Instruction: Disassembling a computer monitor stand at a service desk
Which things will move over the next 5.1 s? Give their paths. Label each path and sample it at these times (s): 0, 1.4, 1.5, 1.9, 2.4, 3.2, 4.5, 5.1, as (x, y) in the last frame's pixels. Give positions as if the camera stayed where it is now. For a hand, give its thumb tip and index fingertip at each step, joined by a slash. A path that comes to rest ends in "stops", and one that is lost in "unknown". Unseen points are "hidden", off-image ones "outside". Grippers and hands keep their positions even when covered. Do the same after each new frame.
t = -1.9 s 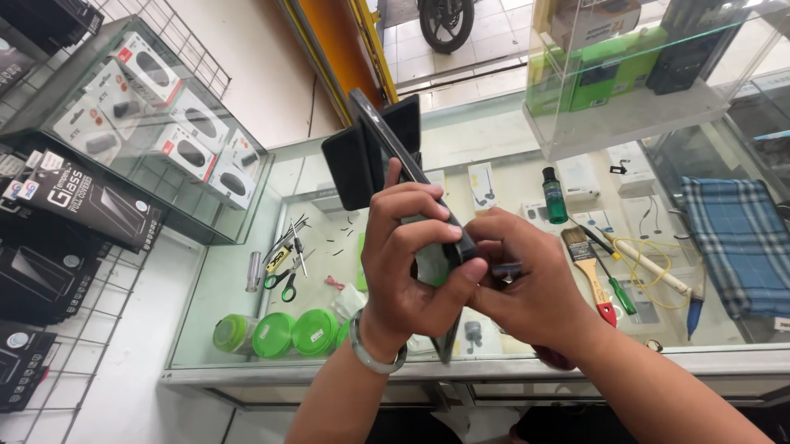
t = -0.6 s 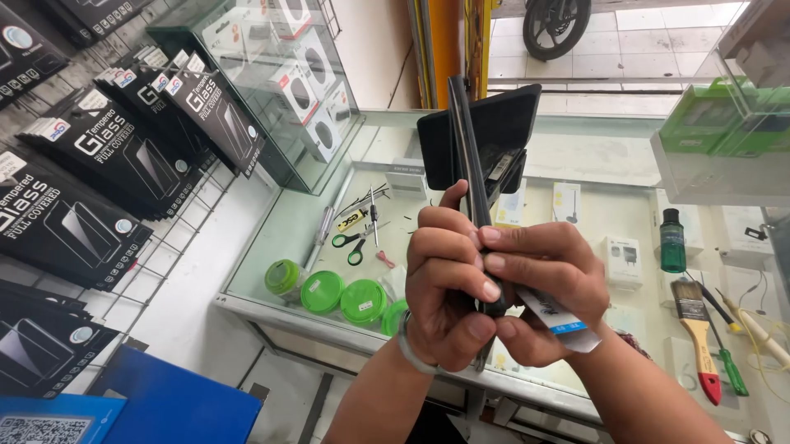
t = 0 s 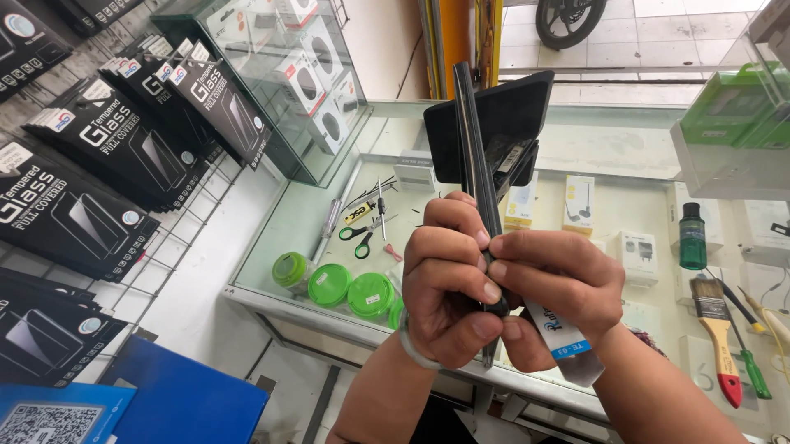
black LG monitor with stand: (481, 185) (550, 230) (550, 233) (561, 215) (573, 242) (575, 229) (571, 224) (586, 210)
thin metal pry tool with blue label: (562, 335) (742, 210) (747, 213) outside (752, 191) (669, 291) (607, 416) (631, 274)
left hand: (489, 324)/(491, 296) (480, 145)/(447, 98) (453, 137)/(436, 90) (466, 187)/(510, 150) (589, 269)/(622, 238) (575, 260)/(596, 225) (547, 256)/(587, 215) (490, 317)/(494, 334)
right hand: (513, 316)/(499, 272) (704, 176)/(720, 140) (711, 177)/(726, 145) (780, 110)/(775, 85) (685, 67)/(667, 54) (580, 254)/(607, 204) (547, 389)/(570, 347) (536, 299)/(618, 160)

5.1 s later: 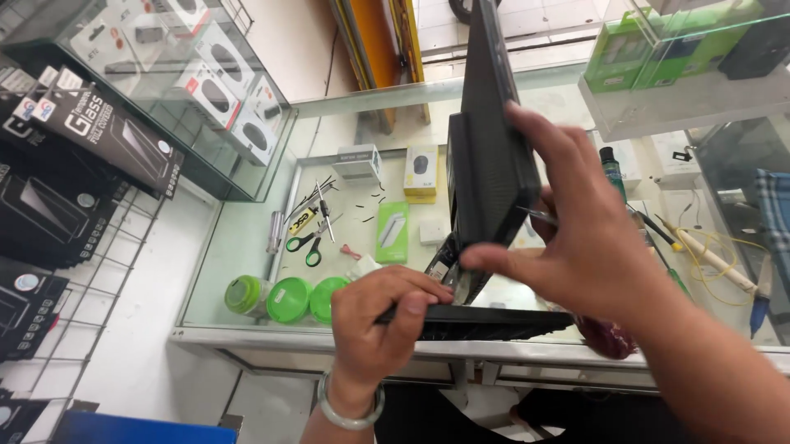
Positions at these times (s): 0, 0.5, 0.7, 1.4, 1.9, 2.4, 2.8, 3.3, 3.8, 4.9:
black LG monitor with stand: (491, 166) (540, 166) (560, 167) (570, 183) (549, 187) (537, 186) (545, 188) (545, 202) (539, 177) (506, 183)
thin metal pry tool with blue label: (543, 218) (607, 267) (625, 289) (667, 308) (677, 314) (707, 315) (738, 298) (729, 311) (704, 278) (594, 346)
left hand: (421, 289)/(432, 306) (461, 321)/(463, 331) (477, 334)/(478, 341) (533, 383)/(520, 373) (585, 388)/(555, 377) (619, 386)/(584, 378) outside/(552, 413) (426, 310)/(447, 297) (452, 310)/(456, 308) (469, 271)/(453, 227)
right hand: (467, 263)/(512, 113) (562, 234)/(610, 137) (579, 250)/(634, 157) (609, 266)/(664, 180) (632, 265)/(683, 214) (649, 269)/(705, 228) (673, 255)/(673, 245) (684, 272)/(670, 280) (670, 246)/(661, 252) (564, 304)/(596, 276)

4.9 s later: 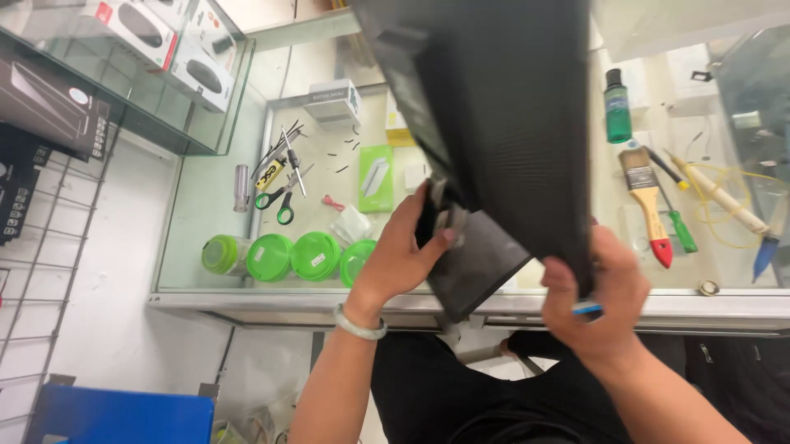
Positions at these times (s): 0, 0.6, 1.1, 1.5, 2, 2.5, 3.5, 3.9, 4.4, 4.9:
black LG monitor with stand: (494, 123) (402, 143) (420, 159) (392, 157) (387, 158) (375, 186) (374, 205) (400, 116) (580, 96) (603, 85)
thin metal pry tool with blue label: (586, 310) (396, 375) (407, 365) (415, 359) (482, 316) (535, 281) (565, 293) (617, 264) (696, 221) outside
maroon patterned cloth: (603, 266) (603, 266) (603, 266) (603, 266) (603, 266) (603, 266) (603, 266) (591, 235) (545, 190) (545, 190)
left hand: (451, 229)/(433, 178) (477, 196)/(460, 156) (450, 194)/(441, 181) (431, 215)/(427, 212) (492, 168)/(491, 179) (479, 165)/(493, 186) (515, 167)/(514, 180) (481, 159)/(464, 152) (496, 158)/(470, 141) (496, 190)/(480, 182)
right hand: (555, 265)/(594, 232) (373, 333)/(398, 290) (398, 293)/(385, 281) (396, 318)/(405, 289) (504, 326)/(527, 290) (521, 255)/(548, 281) (547, 260)/(568, 281) (586, 226)/(580, 252) (666, 201)/(693, 184) outside/(788, 97)

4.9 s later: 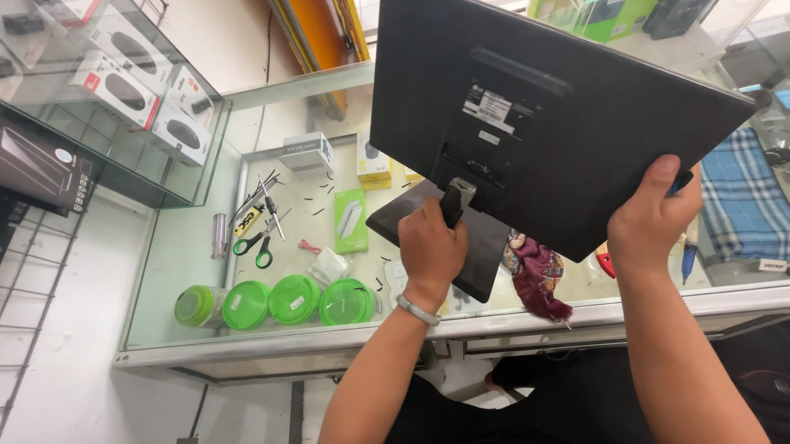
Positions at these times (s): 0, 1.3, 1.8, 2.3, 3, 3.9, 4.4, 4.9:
black LG monitor with stand: (531, 130) (522, 126) (497, 203) (532, 217) (505, 204) (470, 159) (456, 170) (460, 181)
thin metal pry tool with blue label: (679, 183) hidden hidden outside outside (705, 155) (707, 182) (724, 188)
left hand: (458, 221)/(443, 216) (408, 187)/(404, 171) (438, 197)/(370, 167) (436, 241)/(385, 217) (413, 196)/(373, 179) (373, 115)/(353, 109) (363, 134)/(342, 127) (356, 147)/(339, 138)
right hand: (671, 157)/(664, 132) (579, 184)/(599, 165) (574, 201)/(574, 172) outside outside (723, 173)/(732, 159) (754, 208)/(732, 185) (779, 203)/(744, 189)

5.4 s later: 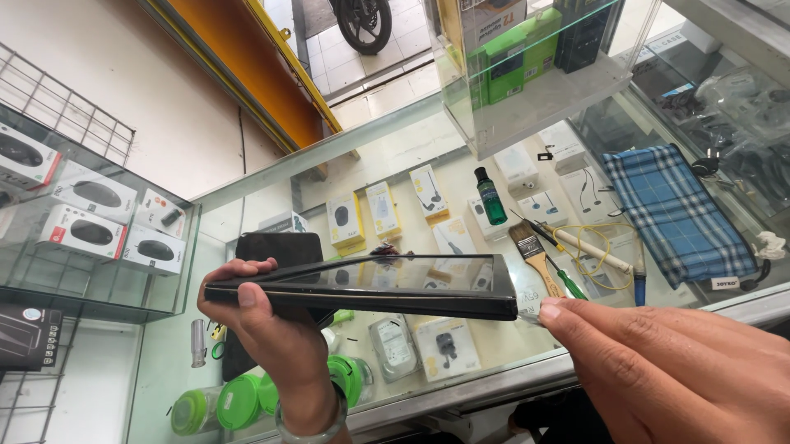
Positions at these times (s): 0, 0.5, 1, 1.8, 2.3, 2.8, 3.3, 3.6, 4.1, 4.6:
black LG monitor with stand: (364, 286) (364, 284) (363, 300) (330, 269) (317, 228) (322, 210) (320, 203) (324, 202) stops
thin metal pry tool with blue label: (531, 306) (529, 313) (527, 345) (491, 309) (489, 296) (496, 281) (486, 286) (487, 282) (487, 271) (489, 266)
left hand: (246, 288)/(236, 277) (256, 292)/(237, 274) (259, 314)/(235, 298) (255, 215)/(174, 207) (433, 324)/(416, 247) (462, 292)/(414, 263) (461, 288)/(423, 259) (465, 286)/(428, 254) (468, 278)/(434, 247) (468, 282)/(428, 253)
right hand: (591, 339)/(547, 311) (594, 383)/(547, 311) (576, 394)/(550, 354) (452, 300)/(466, 285) (439, 289)/(461, 280) (521, 267)/(497, 267) (504, 279)/(502, 287) (498, 280)/(497, 278) (496, 279)/(500, 270) (498, 276)/(508, 300)

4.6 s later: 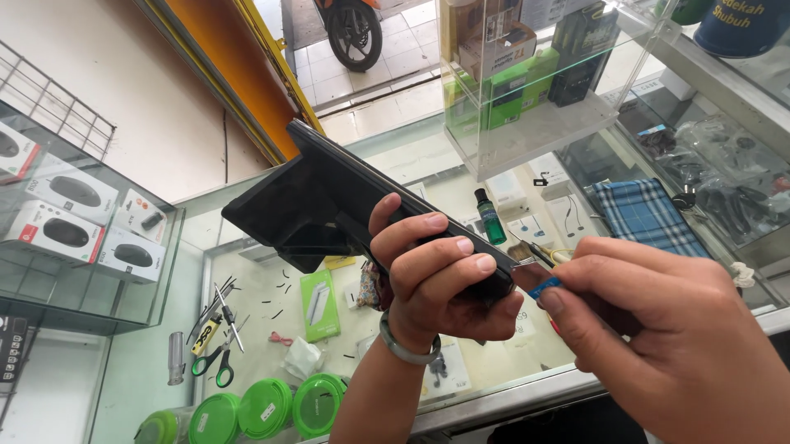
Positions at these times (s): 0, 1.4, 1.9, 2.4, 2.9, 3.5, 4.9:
black LG monitor with stand: (377, 210) (399, 232) (410, 246) (417, 243) (421, 244) (432, 243) (402, 234)
thin metal pry tool with blue label: (538, 282) (527, 301) (517, 309) (514, 311) (510, 313) (509, 316) (530, 268)
left hand: (517, 298)/(483, 268) (501, 292)/(494, 251) (524, 280)/(492, 258) (531, 277)/(497, 254) (527, 278)/(494, 255) (526, 280)/(493, 253) (461, 242)/(470, 228)
right hand: (550, 292)/(555, 316) (535, 308)/(535, 316) (525, 318)/(530, 331) (523, 319)/(526, 328) (519, 320)/(522, 326) (517, 322)/(518, 328) (533, 274)/(532, 268)

